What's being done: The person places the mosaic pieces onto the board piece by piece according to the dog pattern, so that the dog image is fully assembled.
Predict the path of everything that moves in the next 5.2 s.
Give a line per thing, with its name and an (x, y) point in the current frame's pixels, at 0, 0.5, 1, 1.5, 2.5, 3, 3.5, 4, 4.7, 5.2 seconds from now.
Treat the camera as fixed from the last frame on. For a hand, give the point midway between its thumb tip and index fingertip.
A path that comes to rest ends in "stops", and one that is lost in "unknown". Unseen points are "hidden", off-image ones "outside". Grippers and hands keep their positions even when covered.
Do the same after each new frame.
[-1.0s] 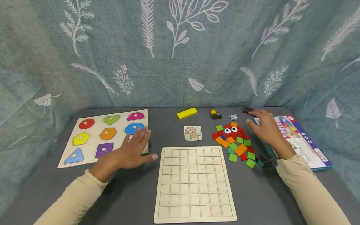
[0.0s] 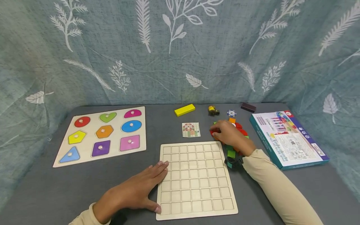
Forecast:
red quarter-circle tile: (213, 133) (212, 133) (207, 129) (197, 132) (176, 149) stops
right hand: (203, 131) (203, 133) (198, 128) (189, 130) (167, 147) (168, 148) (185, 134) (205, 124) (224, 121) (224, 119)

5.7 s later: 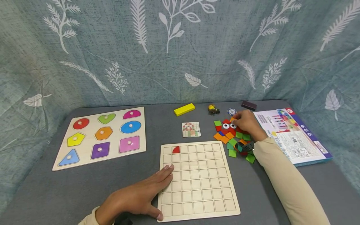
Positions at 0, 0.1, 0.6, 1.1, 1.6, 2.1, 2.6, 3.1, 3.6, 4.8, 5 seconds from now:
orange square tile: (232, 119) (233, 120) (227, 120) (212, 127) (193, 136) (183, 148) stops
right hand: (224, 119) (224, 119) (218, 119) (203, 126) (186, 133) (176, 144) (177, 146) (191, 132) (213, 120) (215, 117) (220, 115)

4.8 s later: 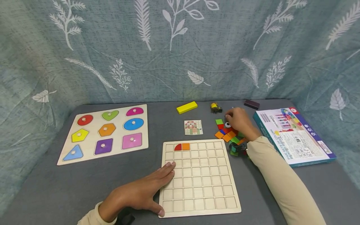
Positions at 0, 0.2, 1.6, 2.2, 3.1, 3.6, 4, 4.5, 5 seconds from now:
red quarter-circle tile: (227, 119) (230, 118) (197, 139) (193, 147) stops
right hand: (217, 115) (222, 114) (188, 137) (184, 143) (192, 137) (207, 120) (214, 122) (209, 125) (207, 126)

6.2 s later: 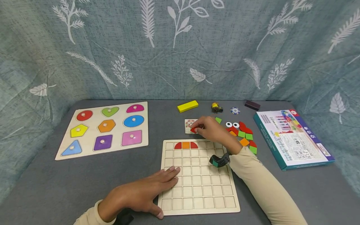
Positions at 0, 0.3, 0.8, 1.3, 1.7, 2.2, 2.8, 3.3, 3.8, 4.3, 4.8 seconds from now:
red quarter-circle tile: (194, 130) (182, 140) (169, 152) (168, 155) stops
green square tile: (218, 120) (218, 120) (218, 120) (218, 120) (218, 120) (218, 120) (218, 120) (218, 120) (217, 121) (213, 123) (199, 133)
right hand: (186, 129) (175, 137) (162, 148) (161, 152) (162, 152) (175, 137) (197, 124) (205, 120) (207, 119) (202, 123) (190, 130)

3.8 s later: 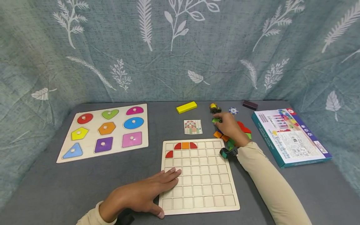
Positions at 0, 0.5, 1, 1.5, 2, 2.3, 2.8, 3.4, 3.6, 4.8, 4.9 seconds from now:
green square tile: (215, 121) (211, 123) (197, 133) (185, 142) (171, 158) (168, 162) stops
right hand: (206, 120) (201, 124) (189, 130) (177, 140) (164, 154) (161, 157) (163, 156) (188, 138) (199, 134) (215, 128) (215, 129)

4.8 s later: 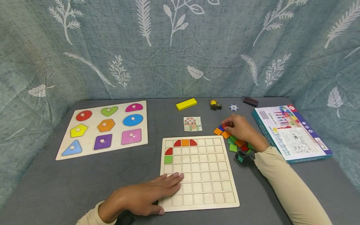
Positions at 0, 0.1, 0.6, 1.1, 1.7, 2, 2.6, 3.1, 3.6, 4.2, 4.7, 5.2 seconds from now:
red quarter-circle tile: (226, 126) (225, 126) (222, 122) (215, 125) (197, 130) (186, 142) (169, 164) (166, 168) stops
right hand: (215, 126) (215, 126) (211, 123) (203, 125) (188, 131) (177, 142) (162, 160) (159, 164) (162, 158) (192, 138) (214, 126) (227, 123)

